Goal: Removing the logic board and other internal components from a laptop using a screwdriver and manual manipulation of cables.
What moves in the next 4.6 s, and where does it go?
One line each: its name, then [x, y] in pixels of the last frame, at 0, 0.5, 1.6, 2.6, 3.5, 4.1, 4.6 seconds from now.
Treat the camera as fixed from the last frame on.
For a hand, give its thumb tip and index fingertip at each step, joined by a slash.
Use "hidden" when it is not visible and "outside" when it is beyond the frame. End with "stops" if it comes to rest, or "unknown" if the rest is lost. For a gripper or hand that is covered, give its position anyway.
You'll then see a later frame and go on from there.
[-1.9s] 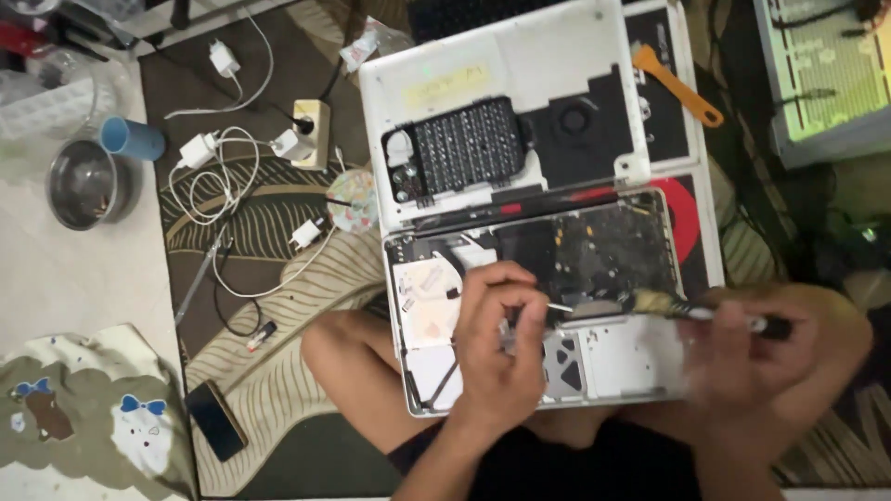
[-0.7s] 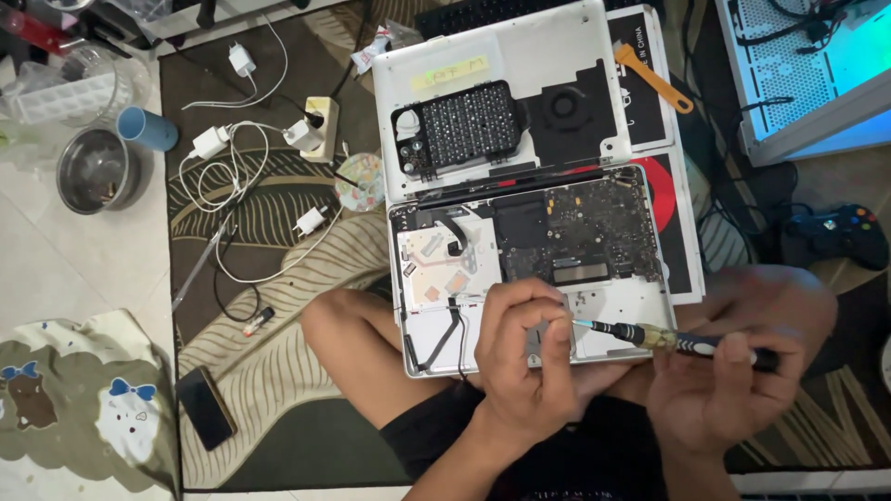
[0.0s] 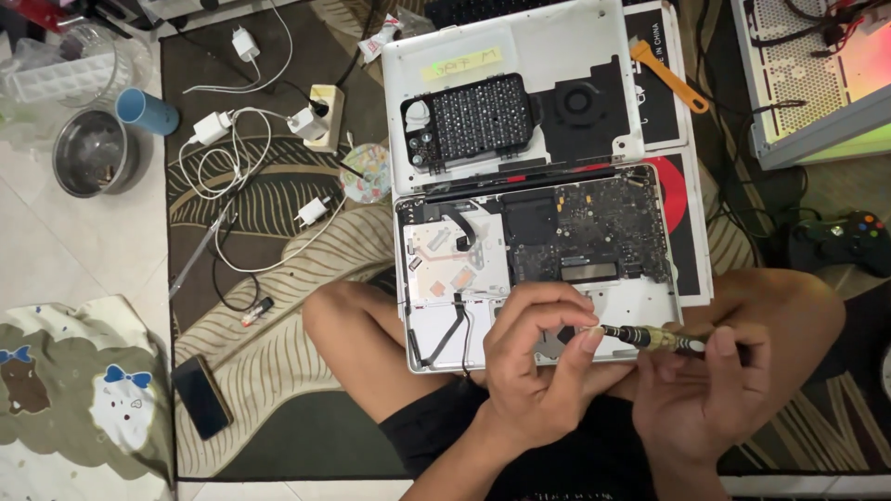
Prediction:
black precision screwdriver with yellow tape: [679, 342] [708, 237] [621, 155] [614, 152] [605, 155] stops
small metal screwdriver bit: [593, 328] [599, 225] hidden hidden hidden hidden hidden
left hand: [596, 337]/[588, 321] [569, 284]/[561, 255] [580, 278]/[569, 248] [573, 262]/[561, 230] [578, 211]/[573, 187] stops
right hand: [728, 341]/[727, 341] [744, 237]/[768, 234] [610, 138]/[641, 127] [605, 147]/[630, 134] [595, 162]/[619, 131] [624, 172]/[606, 141] [622, 175]/[605, 140]

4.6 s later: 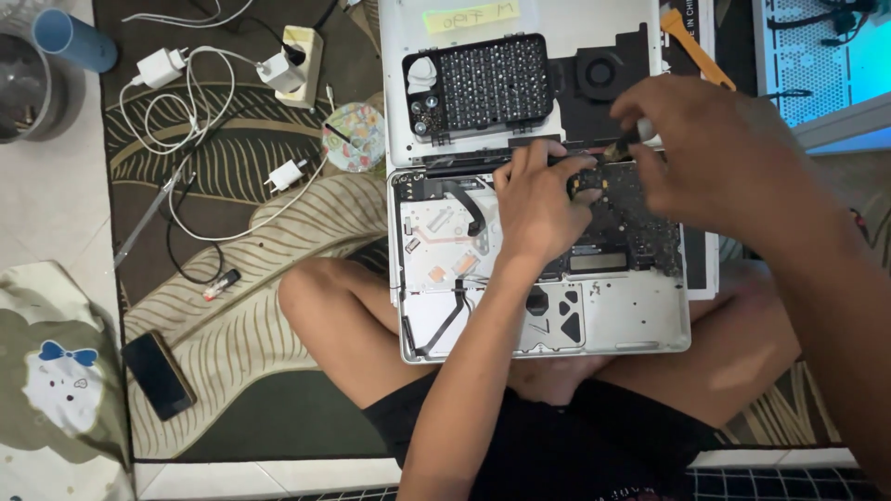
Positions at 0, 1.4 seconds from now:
black precision screwdriver with yellow tape: [631, 138] [722, 194]
left hand: [591, 195]/[589, 166] [476, 119]/[483, 110]
right hand: [652, 155]/[637, 114] [760, 195]/[767, 193]

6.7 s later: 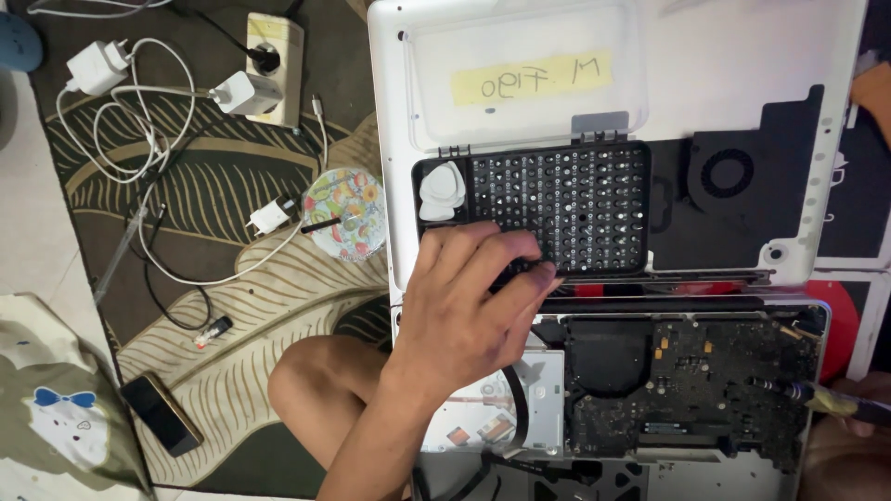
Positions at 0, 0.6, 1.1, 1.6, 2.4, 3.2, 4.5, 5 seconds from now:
black precision screwdriver with yellow tape: [844, 404] [845, 407] [839, 401] [834, 398] [822, 384] [838, 400] [847, 412] [844, 407]
left hand: [546, 275]/[543, 266] [541, 275]/[546, 271] [557, 280]/[545, 265] [615, 302]/[579, 204] [555, 232]/[555, 220] [501, 194]/[506, 177] [519, 184]/[529, 179] [522, 184]/[526, 175]
right hand: [888, 440]/[875, 417] [856, 417]/[872, 413] unknown

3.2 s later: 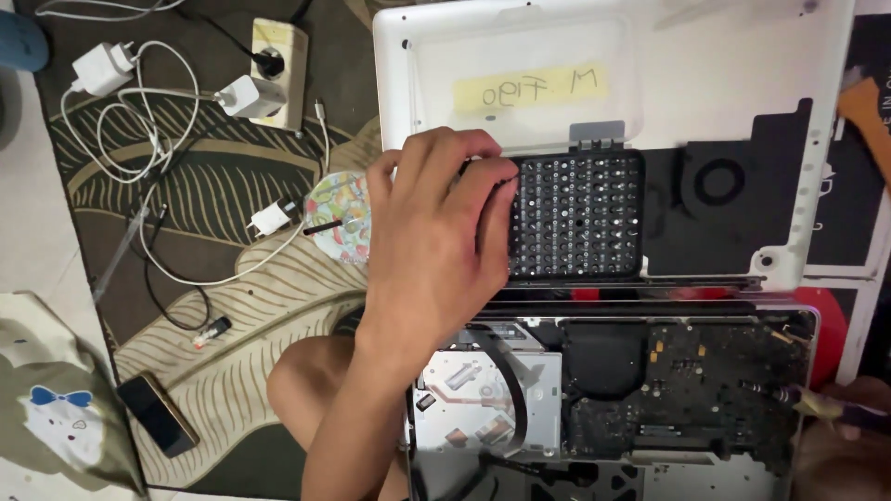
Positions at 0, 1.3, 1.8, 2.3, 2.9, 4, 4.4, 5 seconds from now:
black precision screwdriver with yellow tape: [835, 409] [846, 426] [842, 419] [837, 410] [834, 378] [728, 466] [745, 484] [719, 471]
small metal screwdriver bit: hidden hidden hidden hidden hidden outside [623, 485] [609, 470]
left hand: [507, 191]/[513, 175] [524, 183]/[534, 177] [527, 183]/[531, 174] [534, 178]/[542, 163] [520, 164]/[530, 149] outside outside outside
right hand: outside/[863, 420] [875, 357]/[867, 364] unknown

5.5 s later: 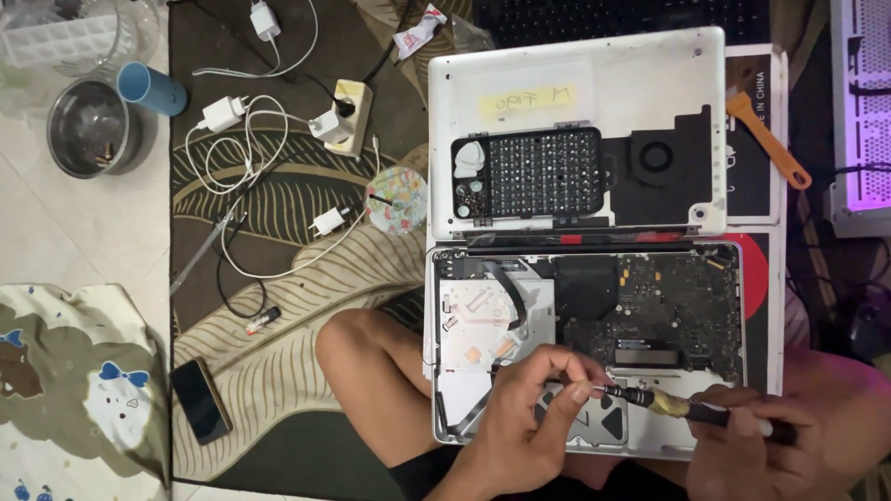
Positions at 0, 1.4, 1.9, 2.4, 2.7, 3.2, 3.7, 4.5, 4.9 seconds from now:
black precision screwdriver with yellow tape: [696, 411] [762, 437] [784, 285] [750, 256] [747, 256] [740, 255] [724, 251] [715, 250] [706, 248]
small metal screwdriver bit: [596, 387] [653, 417] [689, 269] [663, 248] [662, 249] [664, 249] [660, 248] hidden hidden
left hand: [587, 389]/[579, 395] [650, 429]/[646, 413] [656, 305]/[647, 259] [631, 279]/[651, 245] [630, 277]/[649, 246] stops
right hand: [748, 422]/[759, 419] [812, 445]/[850, 437] [817, 279]/[858, 283] [771, 244]/[815, 246] [769, 243]/[806, 246] [759, 242]/[793, 240] [741, 248]/[770, 233] [724, 257]/[740, 230] [721, 236]/[758, 229]

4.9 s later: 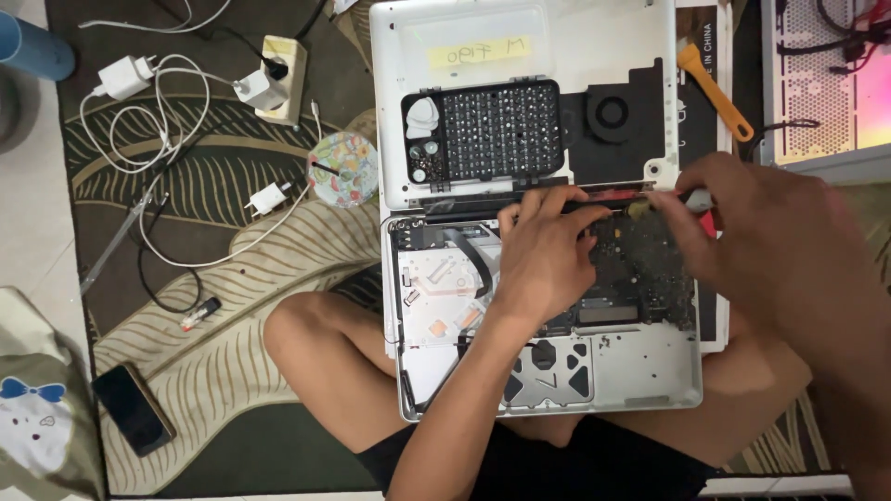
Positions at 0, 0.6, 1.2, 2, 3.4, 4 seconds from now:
black precision screwdriver with yellow tape: [657, 206] [661, 202] [754, 223] [733, 284] [679, 221] [672, 223]
left hand: [584, 242]/[605, 215] [584, 243]/[605, 213] [638, 268]/[640, 242] [657, 325]/[666, 312] [607, 235]/[606, 220] [608, 237]/[607, 221]
right hand: [671, 193]/[705, 184] [675, 222]/[679, 183] [790, 220]/[805, 199] [764, 282]/[770, 264] [690, 234]/[712, 218] [689, 238]/[700, 220]

